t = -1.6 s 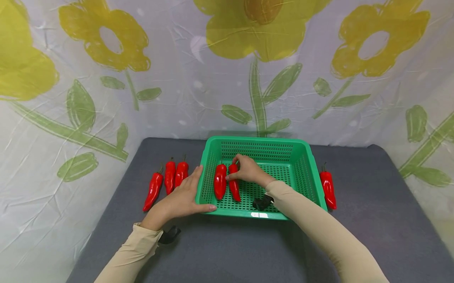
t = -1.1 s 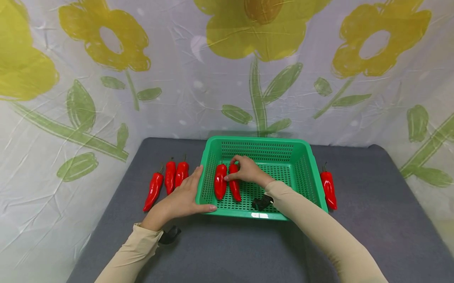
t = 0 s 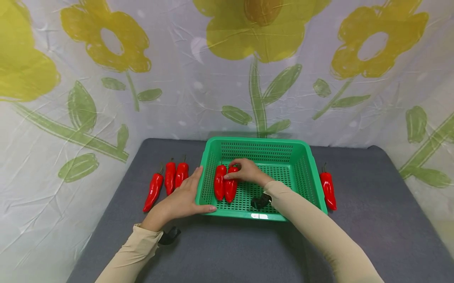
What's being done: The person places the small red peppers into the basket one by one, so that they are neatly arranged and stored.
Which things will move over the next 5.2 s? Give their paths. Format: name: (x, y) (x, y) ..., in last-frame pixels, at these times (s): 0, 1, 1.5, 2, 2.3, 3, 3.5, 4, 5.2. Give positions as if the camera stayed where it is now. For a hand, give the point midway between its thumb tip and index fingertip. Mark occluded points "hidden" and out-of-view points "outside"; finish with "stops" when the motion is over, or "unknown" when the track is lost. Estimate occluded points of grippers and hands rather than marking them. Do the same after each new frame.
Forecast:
right hand: (222, 172) (224, 171) (224, 171) (224, 171) (223, 171) (230, 164) (246, 155) (273, 145) (324, 150)

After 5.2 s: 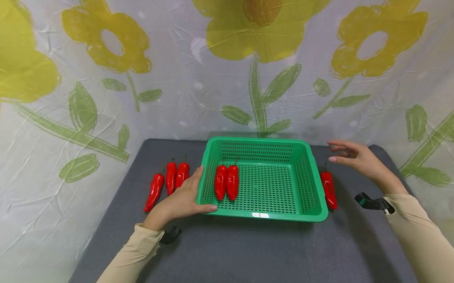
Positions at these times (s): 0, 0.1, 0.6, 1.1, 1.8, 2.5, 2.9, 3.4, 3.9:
right hand: (324, 150) (325, 152) (329, 162) (325, 170) (320, 176) (319, 177) (320, 177) (322, 174) (325, 168)

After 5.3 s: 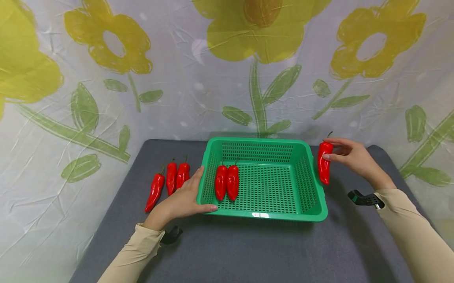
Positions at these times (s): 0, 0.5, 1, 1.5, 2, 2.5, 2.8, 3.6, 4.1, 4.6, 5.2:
small red pepper: (324, 163) (314, 159) (299, 159) (284, 162) (273, 166) (263, 170) (258, 172) (250, 178) (248, 180) stops
right hand: (319, 149) (309, 145) (293, 146) (278, 150) (266, 153) (255, 157) (250, 160) (242, 167) (239, 168) stops

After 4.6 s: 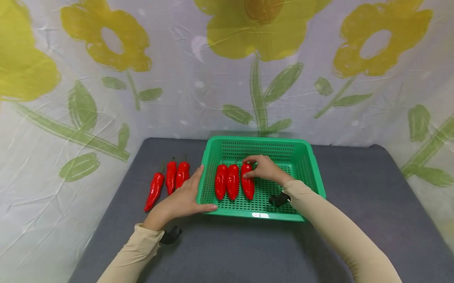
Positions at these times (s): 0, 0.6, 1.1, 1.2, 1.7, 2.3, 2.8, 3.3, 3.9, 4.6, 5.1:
right hand: (239, 169) (237, 170) (237, 171) (237, 171) (236, 170) (237, 169) (242, 162) (255, 154) (289, 152) (311, 177) (311, 190)

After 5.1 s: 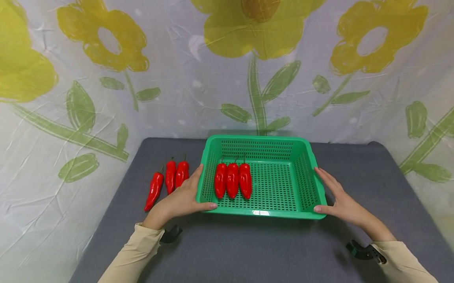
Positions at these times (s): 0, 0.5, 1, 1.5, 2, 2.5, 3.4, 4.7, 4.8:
left hand: (206, 183) (206, 183) (206, 184) (204, 182) (193, 174) (171, 165) (153, 172) (155, 178) (155, 178)

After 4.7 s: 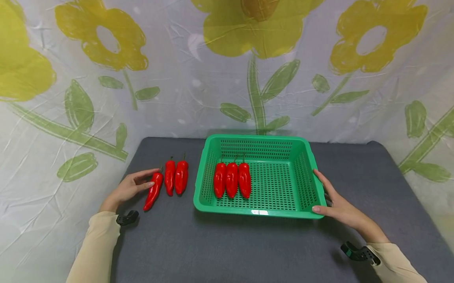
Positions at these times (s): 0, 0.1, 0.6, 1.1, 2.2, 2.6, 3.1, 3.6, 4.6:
small red pepper: (154, 191) (154, 191) (155, 191) (155, 191) (157, 179) (160, 167) (177, 160) (197, 157) (230, 158)
left hand: (154, 177) (154, 177) (155, 178) (155, 178) (156, 165) (160, 154) (175, 147) (196, 142) (232, 144)

